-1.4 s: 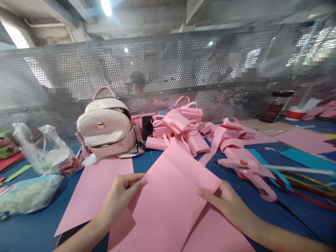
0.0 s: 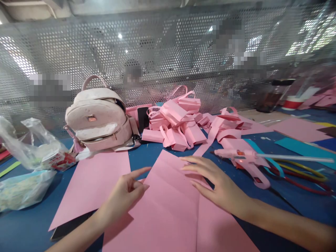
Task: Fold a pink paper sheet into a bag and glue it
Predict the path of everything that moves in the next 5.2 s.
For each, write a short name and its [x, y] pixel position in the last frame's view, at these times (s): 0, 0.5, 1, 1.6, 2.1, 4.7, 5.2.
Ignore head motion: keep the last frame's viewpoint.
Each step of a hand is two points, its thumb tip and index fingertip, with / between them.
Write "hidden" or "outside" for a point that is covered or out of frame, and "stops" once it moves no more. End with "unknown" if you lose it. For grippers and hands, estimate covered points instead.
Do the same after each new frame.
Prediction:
creased pink paper sheet: [171, 203] [183, 198] [185, 210] [183, 203] [185, 202] [183, 214] [183, 214]
left hand: [151, 183]/[151, 169] [163, 205]/[167, 192] [161, 243]/[168, 241] [155, 246]/[164, 238] [154, 242]/[164, 237] outside outside
right hand: [194, 179]/[181, 172] outside/[175, 239] outside/[189, 246] outside/[178, 236] outside/[180, 237] outside outside

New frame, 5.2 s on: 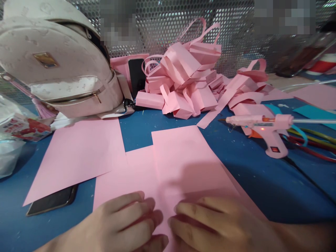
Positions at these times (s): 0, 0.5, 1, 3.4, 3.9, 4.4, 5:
creased pink paper sheet: [190, 188] [190, 188] [190, 188] [189, 185] [187, 176] [185, 170] [190, 178]
left hand: [160, 242]/[167, 235] [156, 243]/[164, 234] [159, 239]/[165, 232] [154, 247]/[174, 237] [154, 230]/[165, 195] [152, 217]/[168, 197] [159, 245]/[176, 227]
right hand: [183, 242]/[177, 242] [187, 242]/[174, 237] [194, 245]/[175, 240] [182, 242]/[179, 245] [182, 212]/[165, 197] [182, 193]/[162, 174] [165, 190]/[157, 147]

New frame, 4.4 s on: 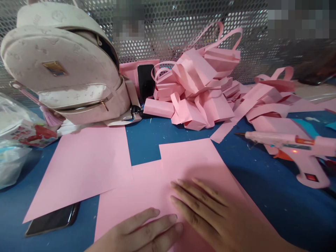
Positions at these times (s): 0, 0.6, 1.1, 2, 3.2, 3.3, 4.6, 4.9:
creased pink paper sheet: [200, 196] [207, 212] [219, 224] [236, 237] [237, 246] [237, 242] [215, 210] [214, 211]
left hand: outside/[180, 231] outside outside outside outside outside outside outside
right hand: [195, 223]/[172, 199] [177, 223]/[167, 165] [171, 207]/[165, 158] outside/[194, 173] outside outside [218, 191]/[209, 153] [212, 184]/[208, 148]

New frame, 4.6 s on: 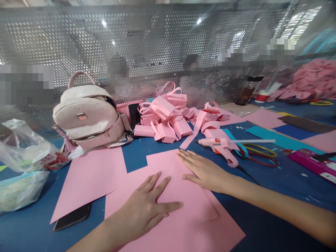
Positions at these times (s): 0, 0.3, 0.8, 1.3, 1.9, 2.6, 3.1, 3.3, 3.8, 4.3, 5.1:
creased pink paper sheet: [177, 186] [177, 187] [177, 186] [175, 184] [173, 184] [174, 183] [177, 188] [179, 200] [185, 221] [184, 223] [178, 208]
left hand: [165, 211]/[183, 203] [165, 211]/[183, 204] [165, 210]/[183, 203] [164, 208]/[181, 199] [175, 227]/[177, 209] [169, 222]/[177, 218] unknown
right hand: [181, 176]/[175, 155] [178, 173]/[175, 152] [191, 191]/[181, 166] [180, 185]/[169, 162] [181, 183]/[171, 164] [183, 182]/[170, 168] [185, 180]/[174, 160] [186, 173]/[180, 148] [177, 201]/[170, 180] [165, 197]/[173, 187] [171, 194]/[170, 186]

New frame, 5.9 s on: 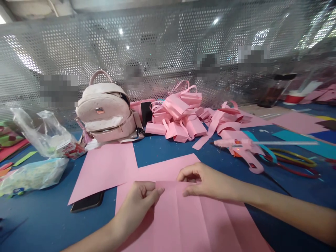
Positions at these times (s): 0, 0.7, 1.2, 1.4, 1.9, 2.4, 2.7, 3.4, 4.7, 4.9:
creased pink paper sheet: [198, 217] [214, 220] [212, 222] [208, 220] [209, 224] [213, 217] [209, 209] [217, 176] [203, 216] [195, 204]
left hand: [168, 183]/[148, 202] [171, 188]/[163, 195] [170, 197]/[157, 194] [171, 196]/[157, 194] [174, 188]/[161, 189] [175, 182]/[162, 193] [184, 192]/[170, 202] [197, 211]/[178, 215] [158, 197]/[167, 189] [150, 187]/[161, 178]
right hand: [181, 196]/[179, 192] [197, 153]/[207, 161] [190, 159]/[190, 164] [186, 155]/[185, 160] [161, 176]/[169, 179] [162, 164]/[172, 167] [165, 154]/[176, 159] [201, 119]/[212, 133] [161, 169]/[167, 172] [161, 169]/[167, 171]

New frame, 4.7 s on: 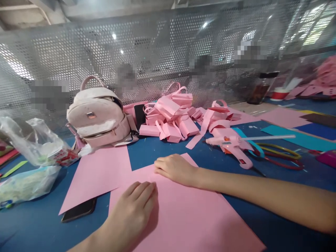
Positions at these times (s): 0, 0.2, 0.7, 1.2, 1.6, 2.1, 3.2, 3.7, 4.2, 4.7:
creased pink paper sheet: [194, 213] [186, 203] [185, 195] [182, 190] [184, 195] [185, 207] [171, 206] [181, 178] [172, 189] [161, 169]
left hand: [149, 198]/[159, 189] [142, 189]/[153, 179] unknown
right hand: [154, 171]/[160, 172] [154, 170]/[160, 172] [154, 169]/[160, 172] [153, 169]/[160, 172] [154, 169]/[160, 171] [150, 174]/[157, 176] [186, 193]/[176, 179] [186, 169]/[178, 155] [164, 176]/[169, 175] [201, 156]/[198, 149]

